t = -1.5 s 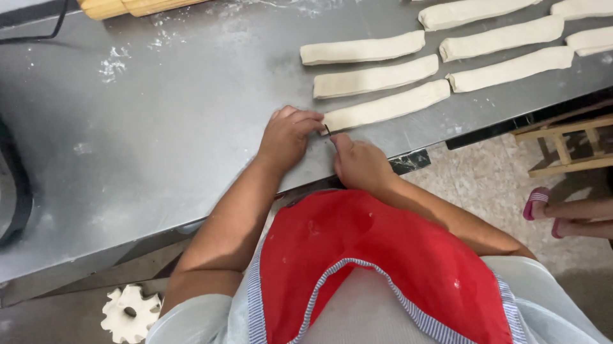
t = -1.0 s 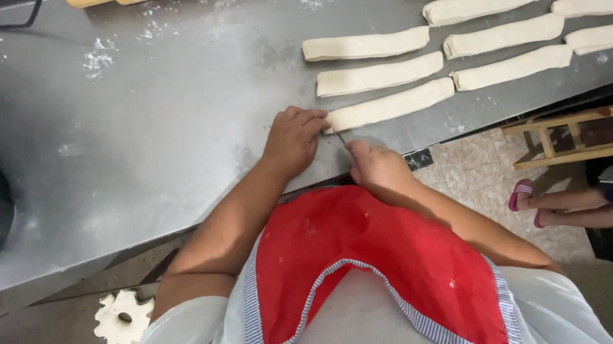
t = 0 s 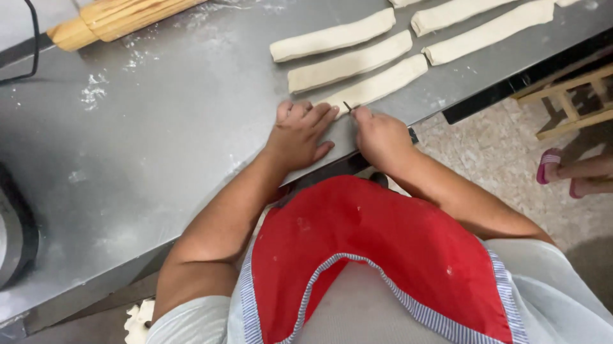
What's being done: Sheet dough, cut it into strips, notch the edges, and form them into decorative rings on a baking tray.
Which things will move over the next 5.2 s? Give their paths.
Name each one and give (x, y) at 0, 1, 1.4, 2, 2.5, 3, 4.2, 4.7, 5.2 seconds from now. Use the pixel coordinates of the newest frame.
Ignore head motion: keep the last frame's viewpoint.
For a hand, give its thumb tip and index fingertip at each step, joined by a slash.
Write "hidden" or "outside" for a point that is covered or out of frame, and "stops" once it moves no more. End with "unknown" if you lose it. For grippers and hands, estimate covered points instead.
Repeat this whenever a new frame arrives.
small knife: (349, 108) (377, 113) (395, 88) (412, 85) (437, 80) (457, 67) hidden (512, 39) (532, 27)
left hand: (334, 143)/(335, 110) (347, 122)/(356, 99) (366, 116)/(372, 94) (405, 107)/(392, 85) (439, 85)/(422, 66) (453, 69)/(451, 56) (492, 48)/(487, 34) (510, 57)/(516, 20) (542, 50)/(545, 10)
right hand: (362, 131)/(364, 125) (389, 121)/(391, 116) (403, 111)/(407, 105) (424, 105)/(424, 100) (452, 89)/(452, 84) (471, 84)/(464, 79) (508, 64)/(509, 58) (521, 60)/(522, 57) (545, 47)/(535, 46)

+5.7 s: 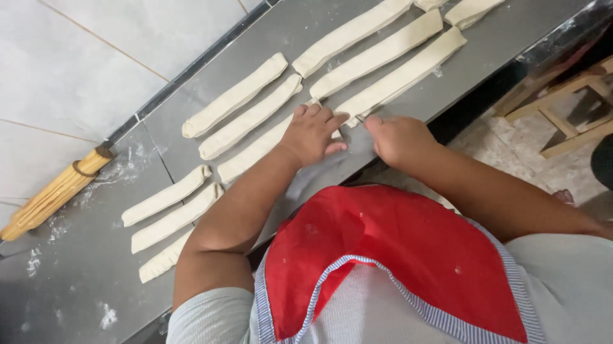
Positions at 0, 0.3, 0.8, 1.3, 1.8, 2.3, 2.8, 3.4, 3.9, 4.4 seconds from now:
small knife: (360, 120) (373, 111) (391, 106) (414, 85) (436, 61) (452, 60) (459, 24) (487, 9) outside outside
left hand: (349, 151)/(342, 119) (358, 139)/(353, 111) (378, 120)/(374, 96) (405, 103)/(392, 85) (419, 91)/(414, 68) (435, 80)/(426, 57) (461, 47)/(449, 23) (482, 33)/(468, 13) (506, 17)/outside outside
right hand: (376, 138)/(373, 128) (383, 132)/(384, 124) (408, 120)/(409, 113) (427, 100)/(429, 98) (454, 76)/(453, 75) (476, 70)/(466, 64) (479, 44)/(473, 37) (509, 26)/(504, 18) (533, 11)/(528, 3) (557, 6)/(548, 3)

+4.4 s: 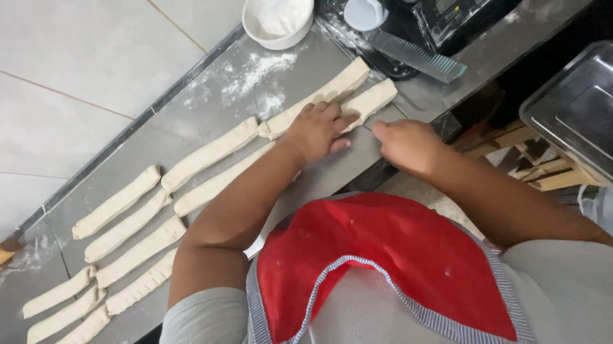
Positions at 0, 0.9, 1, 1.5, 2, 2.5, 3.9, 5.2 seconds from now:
small knife: (368, 129) (400, 108) (413, 107) hidden hidden hidden hidden hidden
notched dough strip: (84, 330) (84, 330) (84, 330) (84, 330) (84, 330) (84, 330) outside outside
left hand: (352, 140)/(354, 116) (372, 131)/(371, 95) (369, 132)/(367, 97) (262, 213)/(269, 210) (167, 295)/(166, 291) outside outside outside
right hand: (385, 139)/(382, 132) (413, 122)/(415, 114) (426, 119)/(426, 114) (458, 102)/(466, 101) (343, 143)/(349, 149) (147, 320)/(135, 308) outside outside

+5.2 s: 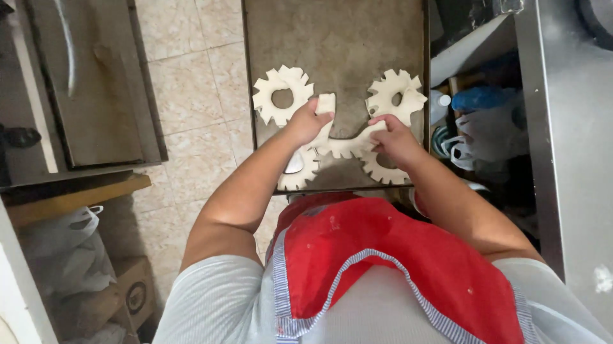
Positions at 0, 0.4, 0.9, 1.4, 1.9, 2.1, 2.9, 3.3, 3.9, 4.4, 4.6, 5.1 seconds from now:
notched dough strip: (340, 147) (331, 139) (332, 136) (330, 132) (329, 119) stops
notched dough strip: outside outside outside outside outside outside outside outside outside (510, 257) (404, 130) (289, 61)
left hand: (337, 114)/(329, 105) (343, 102)/(330, 104) (351, 101)/(346, 93) (351, 100)/(354, 97) (338, 74)/(344, 68) (345, 80)/(351, 70) outside outside outside (510, 197)/(515, 172) (374, 55)/(367, 38) (235, 10)/(230, 5)
right hand: (374, 136)/(373, 122) (357, 127)/(354, 120) (356, 119)/(354, 110) (348, 116)/(352, 111) (354, 108)/(358, 105) (393, 149)/(398, 150) outside outside outside (565, 287)/(571, 270) (470, 149)/(474, 139) (340, 55)/(338, 42)

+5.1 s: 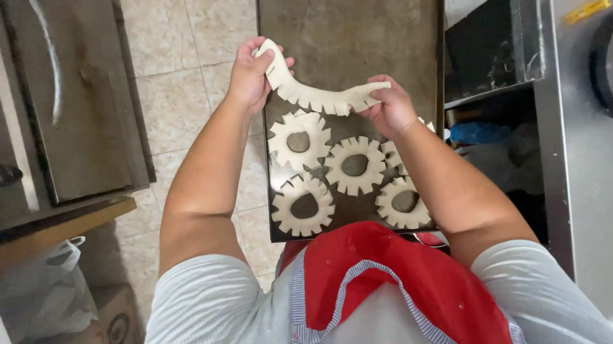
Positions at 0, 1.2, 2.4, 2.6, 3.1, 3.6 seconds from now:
notched dough strip: (321, 100) (357, 116) (374, 93) (374, 93) hidden hidden
left hand: (271, 50)/(263, 43) (361, 69)/(367, 66) (401, 246)/(409, 239) (471, 311)/(468, 311) outside outside
right hand: (373, 97)/(371, 84) (372, 82)/(370, 74) (469, 301)/(471, 298) outside outside outside

